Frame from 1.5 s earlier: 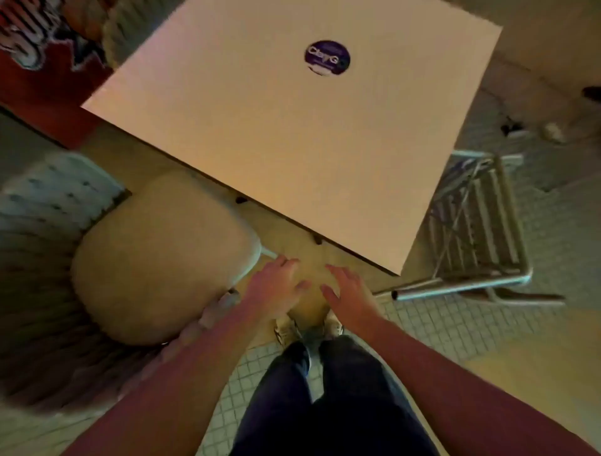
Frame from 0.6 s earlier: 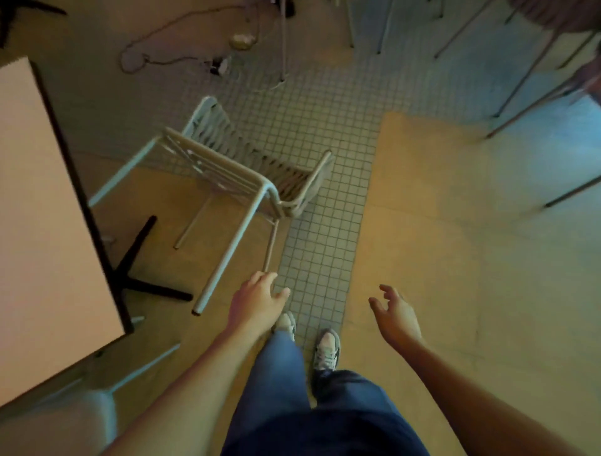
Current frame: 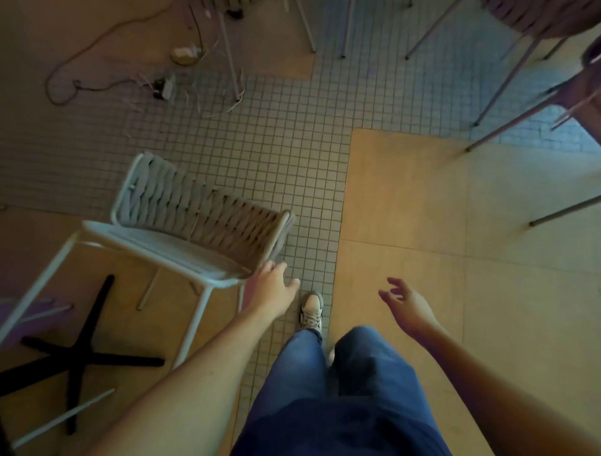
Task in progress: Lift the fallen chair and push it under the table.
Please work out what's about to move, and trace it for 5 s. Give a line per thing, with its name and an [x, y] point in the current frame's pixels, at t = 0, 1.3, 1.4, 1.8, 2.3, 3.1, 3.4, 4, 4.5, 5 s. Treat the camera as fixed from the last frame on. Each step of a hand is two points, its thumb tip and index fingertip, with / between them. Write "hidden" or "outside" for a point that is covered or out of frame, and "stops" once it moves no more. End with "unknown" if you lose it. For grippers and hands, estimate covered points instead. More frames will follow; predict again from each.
woven chair with bare slatted seat: [178, 244] [178, 244] [178, 244] [178, 244] [178, 244] [192, 249] [165, 235] [151, 205] [144, 241] [136, 252]
left hand: [295, 275]/[284, 261] [222, 138]/[228, 153] [223, 137]/[231, 153] [233, 142]/[237, 144] [273, 202]/[275, 204] [277, 198]/[280, 204] [275, 175]/[283, 183] [257, 177]/[269, 174] [212, 227]/[237, 226] [215, 268]/[246, 280]
right hand: [380, 290]/[386, 280] [209, 78]/[212, 85] [190, 80]/[193, 87] [178, 102]/[182, 106] [209, 180]/[211, 180] [200, 170]/[200, 173] [183, 143]/[183, 143] [152, 125]/[160, 125] [107, 164]/[97, 156] [78, 178]/[43, 162]

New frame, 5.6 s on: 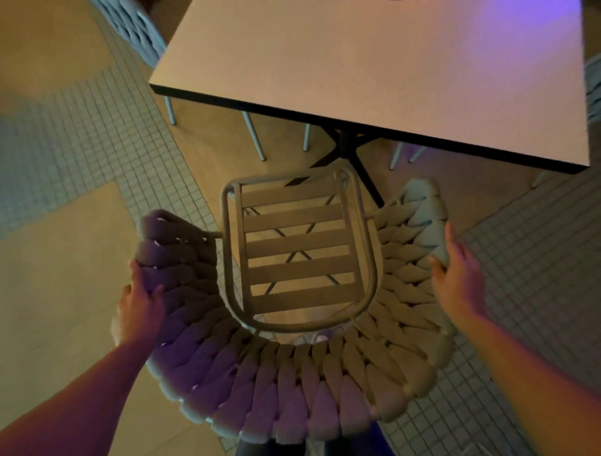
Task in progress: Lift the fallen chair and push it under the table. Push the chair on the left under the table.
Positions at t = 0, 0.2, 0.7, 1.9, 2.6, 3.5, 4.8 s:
woven chair with bare slatted seat: [299, 259] [304, 252] [313, 247] [323, 256] [322, 256] [305, 246] [305, 246]
left hand: [160, 290]/[134, 263] [166, 258]/[146, 226] [184, 223]/[170, 190] [193, 233]/[180, 200] [190, 233]/[177, 200] [379, 268]/[372, 233] outside
right hand: [431, 260]/[450, 226] [436, 272]/[462, 240] [442, 295]/[475, 267] [457, 305]/[491, 278] [454, 304]/[489, 275] [502, 336]/[518, 323] outside

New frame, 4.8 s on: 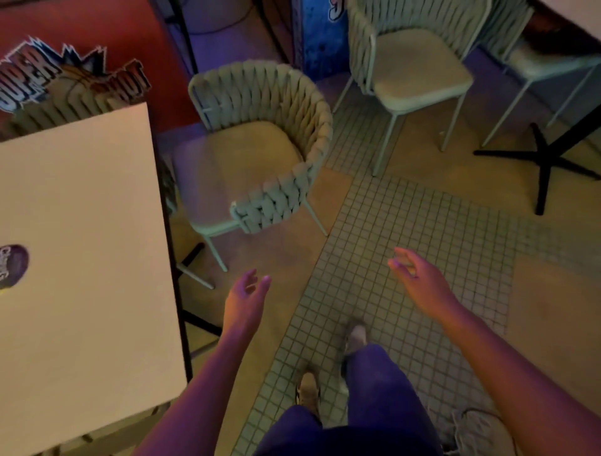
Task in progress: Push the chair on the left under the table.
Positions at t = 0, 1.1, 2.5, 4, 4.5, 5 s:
woven chair with seat cushion: [246, 165] [246, 165] [268, 170] [262, 227] [264, 231] [264, 234]
left hand: [269, 276]/[258, 268] [253, 115]/[245, 126] [298, 222]/[298, 242] [279, 283]/[279, 304] [279, 286]/[277, 308] [282, 283]/[280, 306]
right hand: [388, 261]/[391, 248] [294, 50]/[287, 44] [266, 97]/[241, 91] [257, 132]/[231, 123] [262, 132]/[237, 122] [261, 131]/[237, 122]

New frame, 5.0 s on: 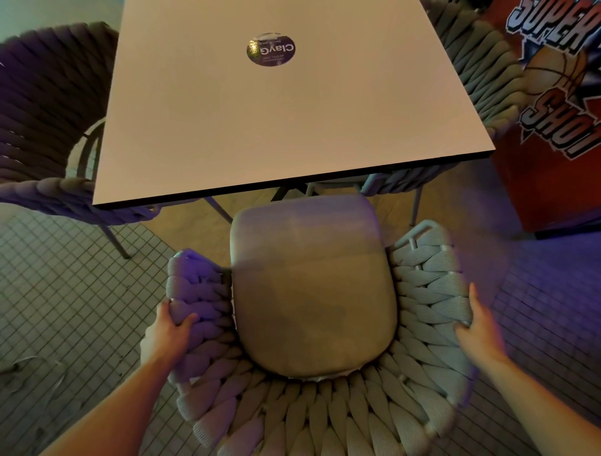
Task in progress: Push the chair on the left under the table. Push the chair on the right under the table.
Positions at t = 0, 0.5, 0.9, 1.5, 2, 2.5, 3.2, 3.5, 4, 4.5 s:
woven chair with seat cushion: [314, 296] [316, 299] [317, 303] [320, 285] [320, 285] [320, 285] hidden hidden hidden hidden
left hand: [196, 314]/[173, 306] [199, 321]/[175, 316] [200, 327]/[175, 321] [196, 329]/[170, 318] [14, 364]/[19, 343] outside outside outside outside outside
right hand: [453, 322]/[471, 283] [457, 325]/[475, 286] [461, 326]/[477, 286] [431, 316]/[457, 291] [129, 310]/[147, 281] outside outside outside outside outside

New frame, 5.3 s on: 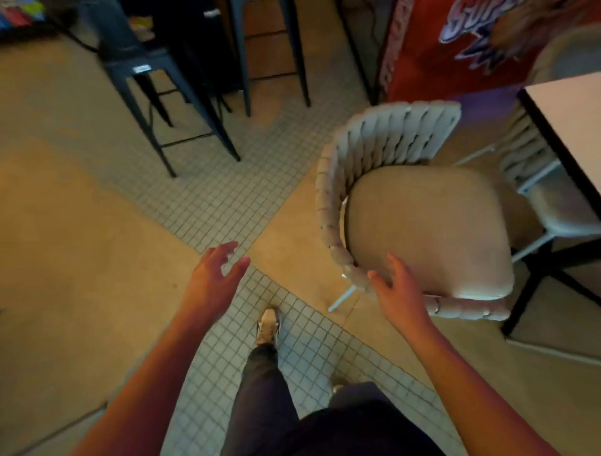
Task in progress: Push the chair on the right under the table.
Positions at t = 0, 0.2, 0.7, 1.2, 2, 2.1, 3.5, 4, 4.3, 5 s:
woven chair with seat cushion: [418, 226] [418, 226] [414, 226] [410, 226] [416, 254] [420, 266] [451, 287] stops
left hand: [246, 255]/[237, 240] [271, 184]/[268, 168] [370, 121]/[371, 109] [407, 117]/[420, 101] [411, 147]/[399, 142] [413, 158]/[400, 152] [436, 183]/[421, 177] stops
right hand: [371, 271]/[386, 253] [366, 243]/[388, 238] [412, 254]/[444, 260] [429, 266]/[466, 283] [458, 346]/[522, 352] [476, 367]/[543, 375] [545, 418]/outside [542, 417]/outside [537, 418]/outside [533, 415]/outside

